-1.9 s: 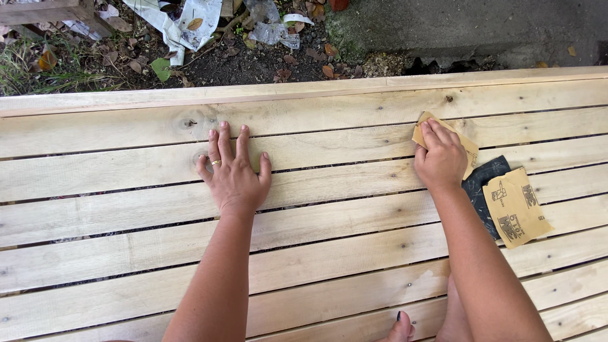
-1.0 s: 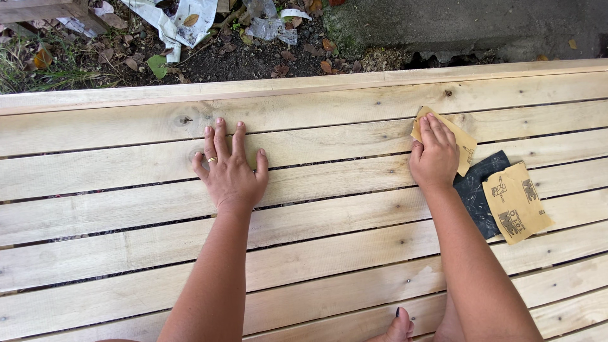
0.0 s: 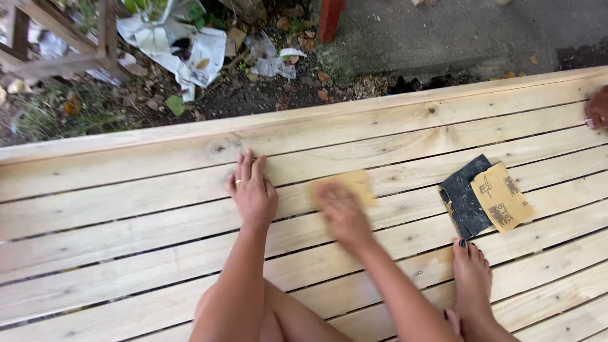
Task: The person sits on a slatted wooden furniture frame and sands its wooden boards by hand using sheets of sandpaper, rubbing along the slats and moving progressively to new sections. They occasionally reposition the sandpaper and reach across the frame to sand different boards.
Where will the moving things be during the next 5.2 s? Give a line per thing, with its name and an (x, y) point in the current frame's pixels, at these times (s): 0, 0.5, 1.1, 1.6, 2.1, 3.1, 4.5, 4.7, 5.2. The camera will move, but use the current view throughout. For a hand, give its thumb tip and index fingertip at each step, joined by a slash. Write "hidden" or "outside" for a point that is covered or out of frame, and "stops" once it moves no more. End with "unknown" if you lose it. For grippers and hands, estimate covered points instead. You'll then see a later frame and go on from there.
tan-backed sandpaper sheet: (342, 192) (296, 205) (300, 209) (324, 194) (429, 181) (373, 197) (361, 206) (361, 191) (375, 153)
left hand: (262, 178)/(261, 156) (239, 190)/(231, 165) (237, 184)/(219, 162) (227, 187)/(208, 165) (227, 187)/(208, 166) (228, 183)/(209, 164) (231, 183)/(213, 163) (232, 183)/(214, 163) (224, 187)/(207, 163)
right hand: (330, 212)/(321, 189) (286, 232)/(277, 210) (299, 233)/(281, 214) (312, 214)/(308, 187) (405, 176)/(416, 160) (368, 219)/(350, 202) (342, 232)/(345, 207) (341, 211)/(345, 189) (361, 168)/(358, 147)

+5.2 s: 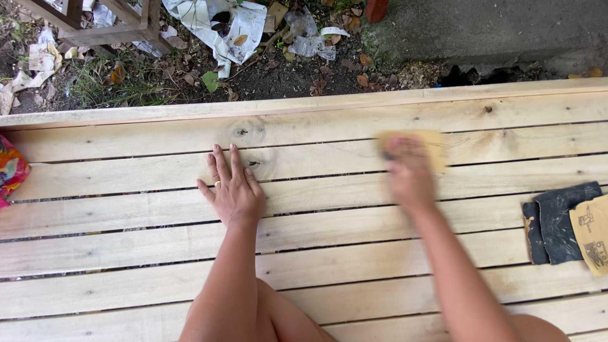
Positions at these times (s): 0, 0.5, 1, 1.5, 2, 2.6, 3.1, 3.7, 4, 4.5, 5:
tan-backed sandpaper sheet: (411, 151) (271, 137) (465, 147) (432, 135) (266, 105) (372, 103) (363, 106) (364, 105) (359, 84) (356, 81) (346, 89)
right hand: (393, 166)/(393, 142) (247, 153)/(247, 132) (438, 136)/(449, 115) (410, 139)/(407, 124) (245, 120)/(245, 103) (346, 102)/(348, 94) (343, 129)/(350, 99) (369, 120)/(372, 87) (357, 96)/(361, 104) (349, 92)/(356, 98) (345, 101)/(349, 97)

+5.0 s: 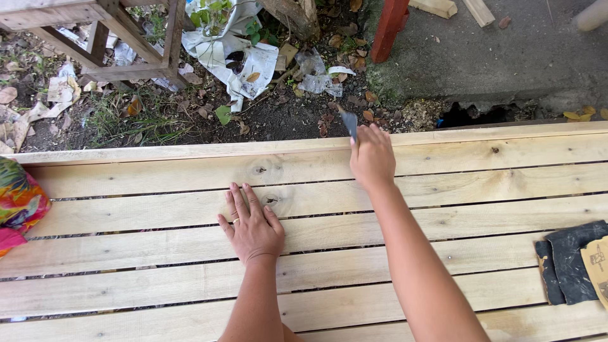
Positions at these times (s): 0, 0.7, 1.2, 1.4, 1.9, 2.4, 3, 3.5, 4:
tan-backed sandpaper sheet: (355, 126) (410, 132) (275, 132) (415, 121) (291, 163) (380, 164) (481, 171) (469, 184) (308, 241)
left hand: (266, 207)/(243, 183) (266, 206)/(243, 183) (266, 206)/(242, 182) (267, 207)/(243, 183) (263, 206)/(240, 182) (261, 205)/(239, 182) (254, 204)/(232, 180) (253, 202)/(232, 178) (263, 194)/(233, 168)
right hand: (355, 137)/(358, 133) (399, 139)/(402, 132) (278, 143)/(282, 149) (408, 134)/(409, 137) (306, 179)/(292, 157) (373, 176)/(385, 151) (465, 181)/(479, 166) (460, 198)/(468, 183) (310, 257)/(313, 233)

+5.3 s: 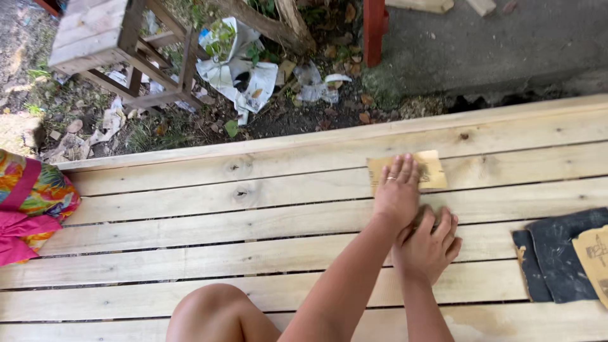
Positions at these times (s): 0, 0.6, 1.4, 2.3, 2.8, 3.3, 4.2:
tan-backed sandpaper sheet: (407, 173) (240, 178) (225, 195) (235, 192) (364, 157) (328, 192) (357, 187)
left hand: (417, 194)/(412, 163) (254, 190)/(243, 168) (235, 204)/(233, 183) (242, 210)/(244, 184) (360, 174)/(374, 153) (323, 212)/(338, 186) (351, 205)/(368, 183)

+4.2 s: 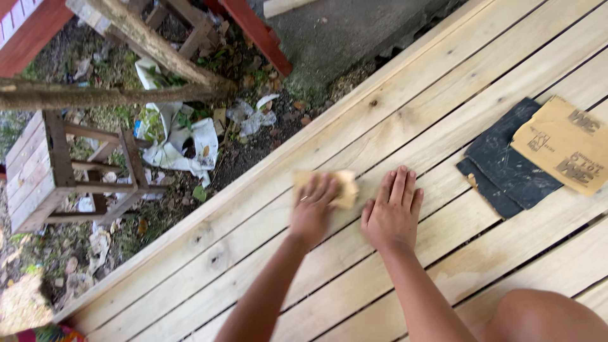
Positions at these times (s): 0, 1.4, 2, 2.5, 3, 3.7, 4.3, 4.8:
tan-backed sandpaper sheet: (325, 189) (229, 214) (364, 136) (232, 253) (335, 164) (344, 149) (209, 257) (332, 179)
left hand: (330, 208)/(333, 180) (235, 230)/(236, 210) (369, 156)/(372, 134) (241, 269)/(240, 243) (335, 185)/(340, 161) (355, 163)/(352, 137) (222, 266)/(213, 246) (336, 197)/(339, 170)

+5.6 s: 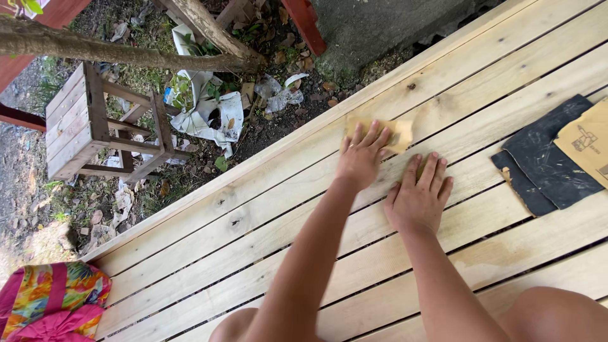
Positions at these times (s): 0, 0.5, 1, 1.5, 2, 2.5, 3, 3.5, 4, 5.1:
tan-backed sandpaper sheet: (380, 134) (326, 229) (375, 202) (424, 170) (419, 170) outside outside outside outside outside
left hand: (385, 149)/(388, 125) (323, 254)/(335, 223) (371, 225)/(385, 199) (426, 190)/(442, 166) (420, 189)/(431, 166) outside outside (578, 287)/(589, 281) outside (521, 223)/(531, 182)
right hand: (398, 185)/(420, 155) (401, 183)/(421, 156) (451, 203)/(466, 177) (442, 214)/(463, 183) (442, 203)/(441, 176) outside outside outside outside outside

